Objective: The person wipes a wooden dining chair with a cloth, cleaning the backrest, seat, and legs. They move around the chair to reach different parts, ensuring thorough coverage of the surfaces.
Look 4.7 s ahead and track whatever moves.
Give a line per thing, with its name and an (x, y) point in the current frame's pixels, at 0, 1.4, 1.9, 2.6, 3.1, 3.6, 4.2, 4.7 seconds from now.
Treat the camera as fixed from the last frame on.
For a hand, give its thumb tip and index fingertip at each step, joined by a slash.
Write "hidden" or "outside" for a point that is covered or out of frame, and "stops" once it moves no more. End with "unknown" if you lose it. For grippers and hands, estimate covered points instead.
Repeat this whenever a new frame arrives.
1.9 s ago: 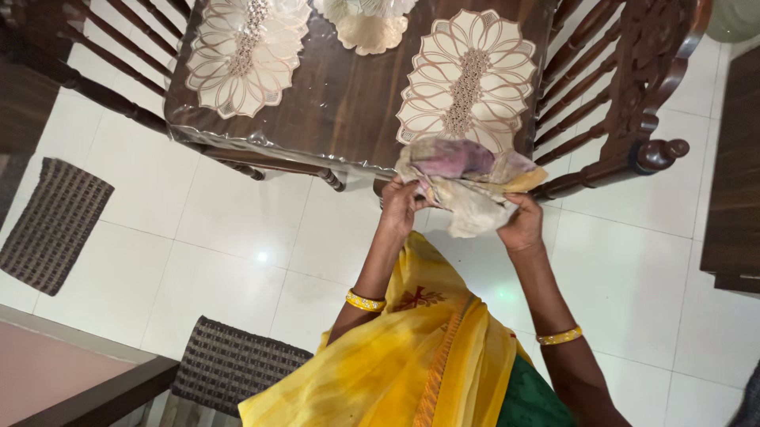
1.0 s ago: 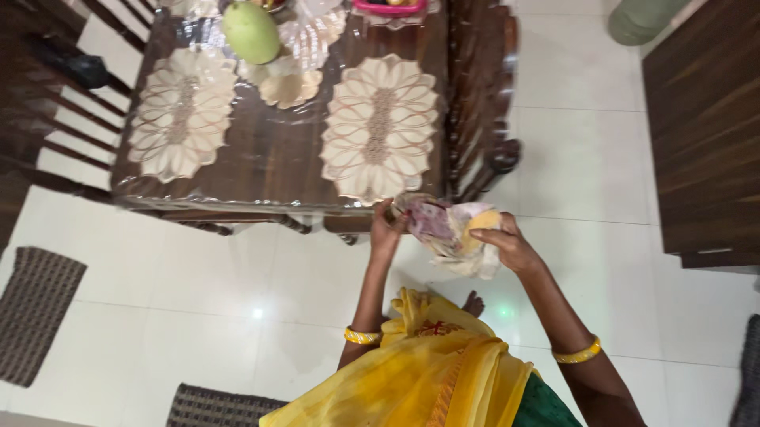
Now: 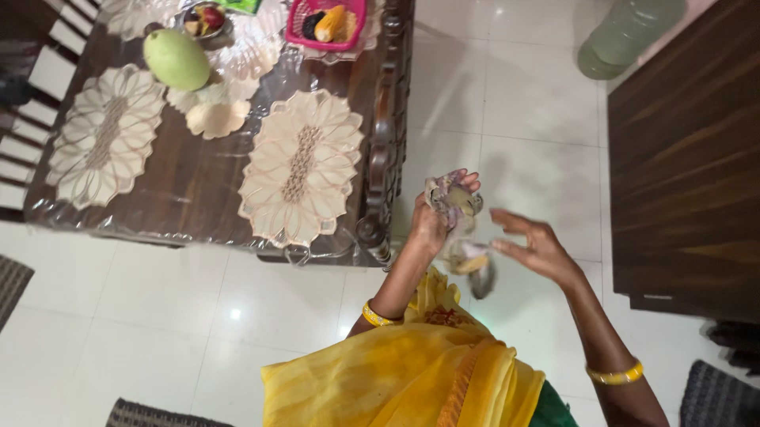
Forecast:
cream and purple cloth: (460, 225) (419, 244) (376, 170) (387, 227) (381, 265) (385, 252) (381, 244) (363, 218)
left hand: (437, 177)/(464, 171) (318, 242)/(301, 230) (321, 235)/(291, 226) (312, 226)/(288, 215) (301, 228)/(276, 220) (309, 222)/(273, 221) (306, 221)/(275, 220) (299, 235)/(271, 233)
right hand: (489, 245)/(488, 212) (354, 247)/(331, 219) (347, 109)/(354, 111) (344, 208)/(339, 208) (370, 234)/(358, 235) (359, 231)/(343, 229) (350, 207)/(339, 208) (367, 200)/(353, 207)

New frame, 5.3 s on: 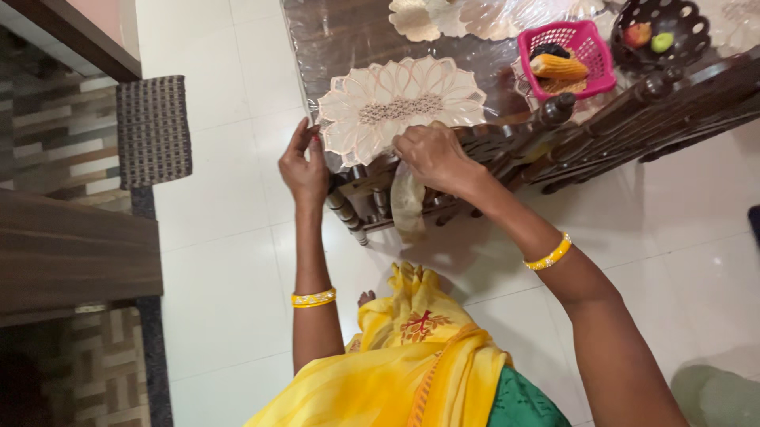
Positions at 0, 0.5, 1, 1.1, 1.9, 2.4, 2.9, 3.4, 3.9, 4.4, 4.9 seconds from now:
cream and purple cloth: (408, 196) (437, 181) (445, 164) (457, 160) (472, 176) (482, 188) (475, 217) (484, 212) (501, 193) (477, 165) (514, 159)
dark wooden dining chair: (433, 190) (421, 184) (417, 181) (417, 180) (430, 185) (429, 186) (448, 202) (448, 202) (448, 202) (443, 189) (455, 193)
left hand: (316, 138)/(307, 118) (310, 142)/(301, 119) (302, 135)/(291, 112) (300, 135)/(288, 112) (381, 130)/(375, 108) (374, 136)/(366, 117) (479, 193)/(480, 167) (463, 185)/(473, 163) (439, 172)/(438, 140) (413, 145)/(407, 128) (420, 150)/(412, 127)
right hand: (407, 155)/(406, 151) (472, 129)/(470, 126) (472, 124)/(469, 120) (498, 145)/(487, 136) (480, 116)/(476, 117) (501, 181)/(498, 170) (511, 190)/(516, 170) (503, 231)/(504, 221) (508, 173)/(527, 154) (488, 148)/(490, 132) (546, 142)/(559, 113)

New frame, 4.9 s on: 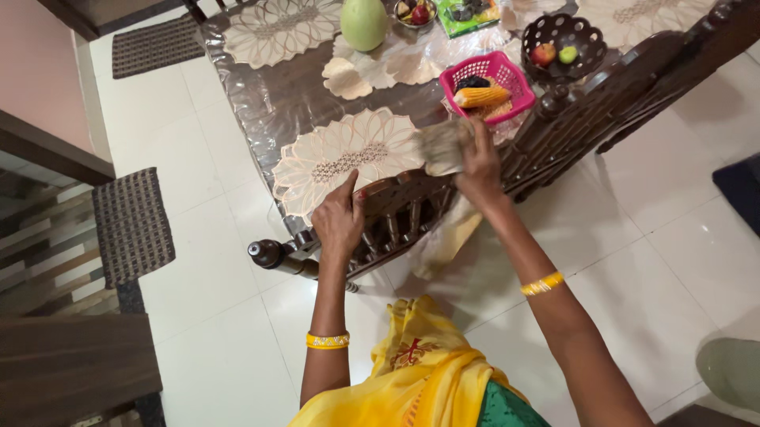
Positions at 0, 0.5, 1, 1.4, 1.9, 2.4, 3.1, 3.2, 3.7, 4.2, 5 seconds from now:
cream and purple cloth: (449, 172) (449, 170) (528, 201) (515, 222) (523, 144) (523, 148) (435, 123) stops
dark wooden dining chair: (392, 216) (391, 214) (392, 215) (399, 213) (395, 214) (389, 212) (369, 226) (365, 225) (367, 221) (368, 230) (397, 267)
left hand: (363, 188)/(353, 170) (358, 183)/(348, 164) (359, 180)/(349, 161) (357, 187)/(348, 167) (365, 193)/(352, 175) (363, 199)/(350, 177) (293, 288)/(310, 260) (289, 283)/(308, 257) (274, 276)/(300, 244) (283, 296)/(310, 259) (329, 352)/(337, 331)
right hand: (469, 151)/(469, 125) (464, 146)/(456, 124) (567, 182)/(560, 171) (531, 190)/(523, 173) (564, 117)/(562, 112) (564, 112)/(577, 95) (468, 179)/(433, 185) (464, 176)/(429, 178) (465, 170)/(429, 171) (489, 187)/(447, 189) (505, 241)/(483, 243)

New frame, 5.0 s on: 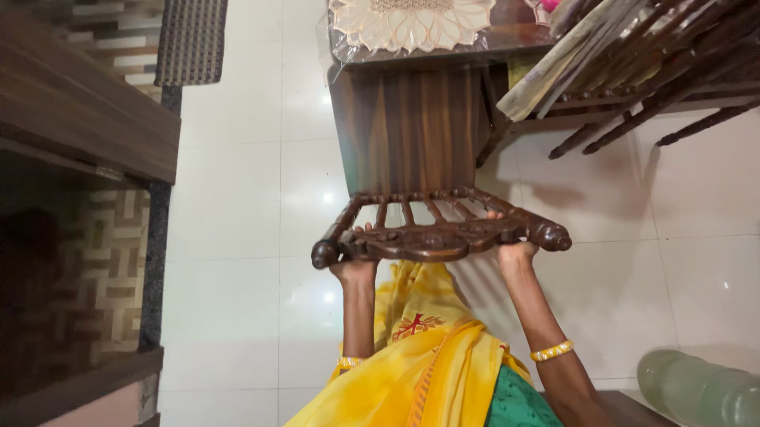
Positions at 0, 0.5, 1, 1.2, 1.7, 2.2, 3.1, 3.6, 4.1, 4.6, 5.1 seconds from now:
cream and purple cloth: (564, 62) (564, 62) (564, 62) (564, 62) (564, 62) (564, 62) (605, 37) (592, 42) (694, 43) (600, 225) (546, 223)
dark wooden dining chair: (427, 204) (421, 205) (433, 165) (436, 165) (424, 170) (424, 170) (439, 160) (424, 154) (451, 173) stops
left hand: (330, 245)/(344, 231) (311, 234)/(342, 217) (316, 184)/(349, 162) (319, 175)/(349, 153) (315, 174)/(342, 150) (306, 184)/(332, 152) (435, 125)/(399, 83) (420, 127)/(388, 92) (441, 120)/(418, 66) (519, 189)/(528, 172) (478, 212)/(490, 209)
right hand: (538, 224)/(516, 215) (549, 222)/(520, 213) (560, 171)/(517, 160) (559, 165)/(515, 150) (545, 155)/(503, 143) (544, 158)/(503, 147) (635, 27)/(654, 16) (634, 8)/(634, 6) (757, 3)/outside (621, 244)/(599, 227) (476, 262)/(510, 228)

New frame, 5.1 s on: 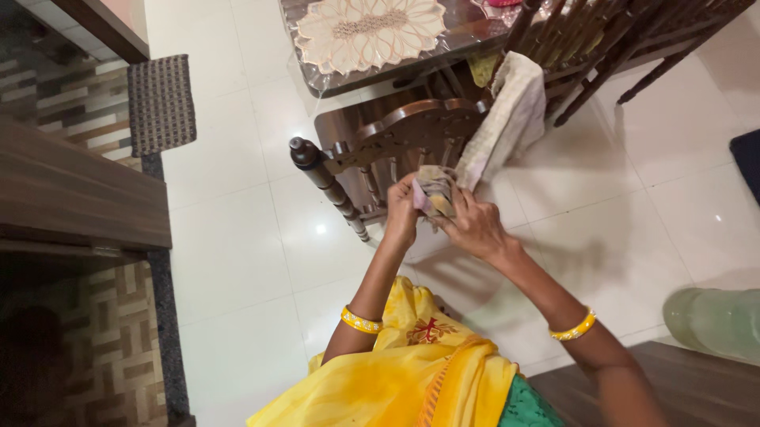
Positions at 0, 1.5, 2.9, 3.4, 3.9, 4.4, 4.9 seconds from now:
cream and purple cloth: (469, 160) (470, 252) (449, 203) (432, 207) (417, 203) (407, 199) (404, 194)
dark wooden dining chair: (401, 154) (404, 144) (372, 182) (365, 205) (355, 219) (342, 236) (342, 236)
left hand: (423, 180)/(433, 176) (402, 139)/(387, 92) (358, 217)/(334, 214) (344, 229)/(338, 209) (342, 221)/(318, 203) (354, 236)/(320, 211) (355, 246)/(330, 209)
right hand: (431, 221)/(449, 182) (491, 193)/(490, 193) (431, 189)/(429, 192) (424, 192)/(426, 191) (416, 190)/(417, 183) (406, 163)/(412, 167) (404, 145)/(418, 161)

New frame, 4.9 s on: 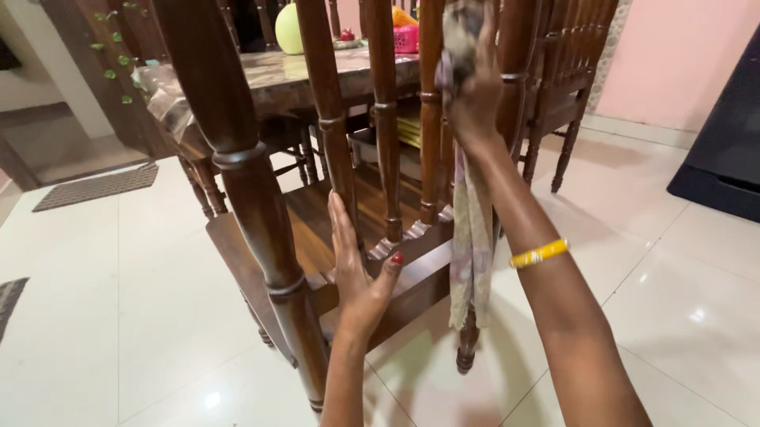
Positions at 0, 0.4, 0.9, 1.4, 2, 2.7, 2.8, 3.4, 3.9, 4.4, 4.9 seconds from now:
cream and purple cloth: (465, 148) (459, 246) (427, 200) (424, 204) (448, 230) (381, 207) (390, 236) (385, 233) (351, 227) (366, 280) (331, 232)
dark wooden dining chair: (386, 208) (386, 208) (386, 208) (386, 208) (386, 208) (386, 208) (386, 208) (386, 208) (375, 253) (368, 247) (357, 247)
left hand: (405, 262)/(332, 201) (405, 269)/(318, 214) (389, 289)/(316, 232) (387, 291)/(317, 227) (384, 297)/(311, 233) (357, 299)/(309, 230) (358, 296)/(306, 227) (322, 294)/(280, 264) (278, 278)/(269, 243) (260, 268)/(269, 243) (246, 278)/(262, 237)
right hand: (446, 54)/(489, 19) (443, 214)/(450, 187) (412, 48)/(413, 40) (410, 87)/(412, 90) (431, 207)/(428, 189) (358, 172)/(343, 148) (361, 212)/(347, 188) (378, 178)/(375, 145) (322, 137)/(312, 109) (335, 255)/(333, 233) (304, 105)/(305, 101)

